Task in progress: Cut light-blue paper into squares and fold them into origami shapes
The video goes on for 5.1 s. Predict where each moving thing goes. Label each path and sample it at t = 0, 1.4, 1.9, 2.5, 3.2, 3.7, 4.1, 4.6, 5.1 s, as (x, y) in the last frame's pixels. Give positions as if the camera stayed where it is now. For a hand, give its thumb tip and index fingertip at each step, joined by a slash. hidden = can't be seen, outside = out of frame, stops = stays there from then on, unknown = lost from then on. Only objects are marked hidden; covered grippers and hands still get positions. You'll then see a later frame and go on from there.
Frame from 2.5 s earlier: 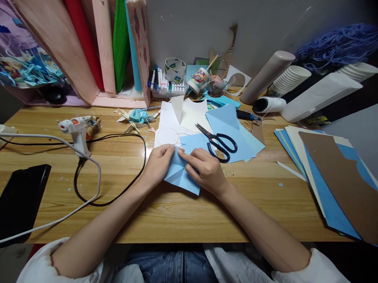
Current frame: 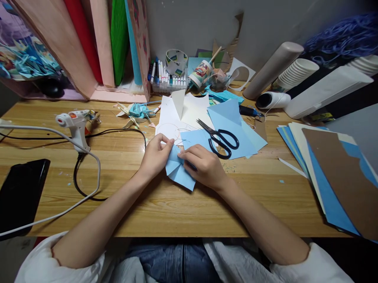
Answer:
creased light-blue origami paper: (180, 168) (181, 165) (190, 166) (189, 169) (189, 168) (188, 171) (189, 169) (190, 170) (192, 169)
left hand: (175, 140)/(170, 147) (175, 139)/(169, 145) (181, 146)/(178, 151) (188, 159)/(184, 157) (186, 148)/(176, 162) (189, 158)/(185, 159) (190, 156)/(185, 158) (191, 157)/(187, 159) (192, 159)/(188, 160)
right hand: (184, 159)/(179, 160) (188, 156)/(185, 149) (190, 150)/(188, 150) (187, 152)/(190, 156) (189, 150)/(190, 153) (187, 151)/(189, 155) (188, 150)/(188, 155) (187, 150)/(187, 154) (190, 148)/(189, 154)

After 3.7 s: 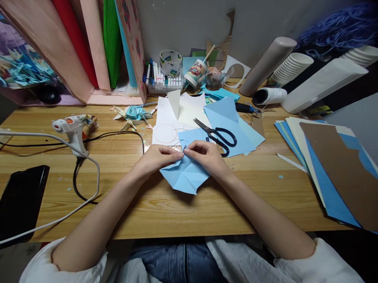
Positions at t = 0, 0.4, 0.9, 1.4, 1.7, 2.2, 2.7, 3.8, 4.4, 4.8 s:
creased light-blue origami paper: (185, 171) (187, 169) (188, 170) (190, 169) (189, 170) (189, 176) (201, 164) (188, 154) (191, 146) (186, 142)
left hand: (186, 158)/(182, 159) (187, 156)/(183, 158) (188, 156)/(185, 159) (189, 159)/(186, 160) (187, 158)/(186, 160) (188, 164)/(185, 162) (189, 161)/(191, 161) (182, 155)/(187, 153) (174, 149)/(182, 149) (175, 143)/(178, 140)
right hand: (184, 151)/(186, 155) (185, 150)/(186, 155) (184, 150)/(184, 154) (187, 148)/(186, 154) (184, 151)/(185, 154) (185, 151)/(187, 154) (193, 144)/(196, 147) (193, 154)/(190, 153) (201, 145)/(199, 147) (191, 150)/(197, 142)

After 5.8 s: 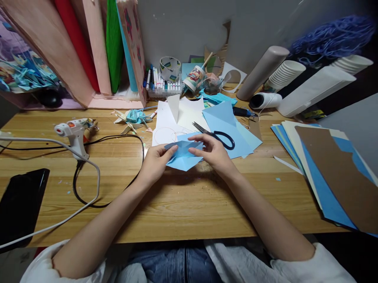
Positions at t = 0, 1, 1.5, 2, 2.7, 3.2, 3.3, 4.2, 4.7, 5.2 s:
creased light-blue origami paper: (184, 154) (182, 160) (182, 164) (178, 168) (176, 169) (178, 171) (179, 171) (180, 163) (188, 175) (185, 173)
left hand: (180, 147)/(178, 156) (176, 144)/(177, 154) (175, 145)/(175, 155) (179, 147)/(173, 157) (177, 145)/(177, 153) (178, 146)/(174, 160) (179, 146)/(177, 159) (174, 143)/(178, 150) (186, 162)/(181, 164) (186, 162)/(180, 156)
right hand: (190, 148)/(190, 138) (189, 158)/(176, 145) (188, 161)/(176, 149) (185, 163)/(175, 152) (184, 165)/(172, 154) (185, 163)/(177, 161) (186, 163)/(178, 162) (187, 158)/(185, 155) (185, 160)/(186, 160) (187, 154)/(181, 155)

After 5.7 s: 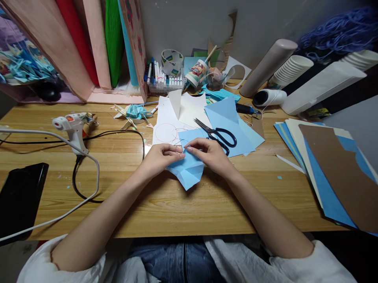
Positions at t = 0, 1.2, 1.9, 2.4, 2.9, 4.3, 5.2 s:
left hand: (188, 157)/(183, 153) (189, 159)/(186, 157) (188, 158)/(183, 153) (188, 159)/(185, 160) stops
right hand: (189, 148)/(185, 150) (183, 160)/(183, 158) (187, 150)/(187, 157) (186, 150)/(188, 154) (188, 145)/(188, 153) (188, 147)/(189, 148) (187, 147)/(186, 151)

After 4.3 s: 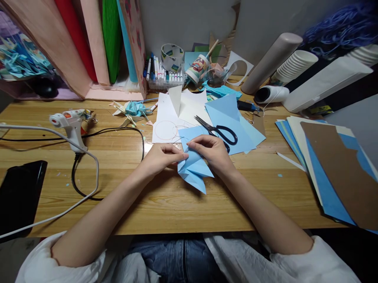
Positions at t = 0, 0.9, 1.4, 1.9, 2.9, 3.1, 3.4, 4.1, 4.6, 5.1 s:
creased light-blue origami paper: (194, 167) (193, 165) (193, 164) (191, 165) (202, 159) (199, 156) (196, 155) (190, 149) stops
left hand: (190, 156)/(183, 158) (190, 156)/(185, 158) (191, 156)/(185, 158) (189, 152)/(189, 154) (188, 157)/(194, 154) (185, 157)/(191, 155) (184, 155)/(187, 154) (182, 150)/(187, 145) (181, 149)/(187, 149) (180, 150)/(185, 150)
right hand: (188, 145)/(189, 146) (187, 144)/(186, 149) (189, 144)/(188, 150) (188, 147)/(187, 150) (197, 141)/(195, 143) (198, 144)/(197, 146) (198, 147)/(196, 148) (195, 150)/(193, 148) (193, 151)/(187, 150) (198, 147)/(193, 147)

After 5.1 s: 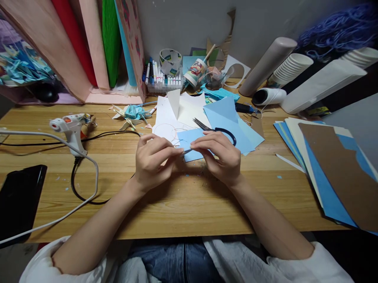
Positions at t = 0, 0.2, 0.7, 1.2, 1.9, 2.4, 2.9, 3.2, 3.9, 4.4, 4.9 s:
creased light-blue origami paper: (187, 151) (188, 152) (186, 144) (176, 143) (187, 154) (186, 157) (183, 161) (182, 164) (181, 167) stops
left hand: (178, 153)/(183, 153) (178, 152)/(181, 154) (182, 151)/(182, 146) (172, 141)/(172, 151) (177, 144)/(171, 157) (178, 145)/(179, 154) (175, 142)/(175, 153) (174, 143)/(171, 156) (171, 145)/(170, 157) (179, 143)/(176, 152) (178, 144)/(175, 152)
right hand: (196, 150)/(191, 150) (196, 149)/(196, 150) (190, 150)/(192, 150) (191, 154)/(191, 148) (190, 145)/(180, 132) (185, 148)/(179, 141) (187, 154)/(175, 141) (188, 156)/(175, 144) (186, 159)/(173, 147) (186, 158)/(174, 149) (184, 160)/(174, 150)

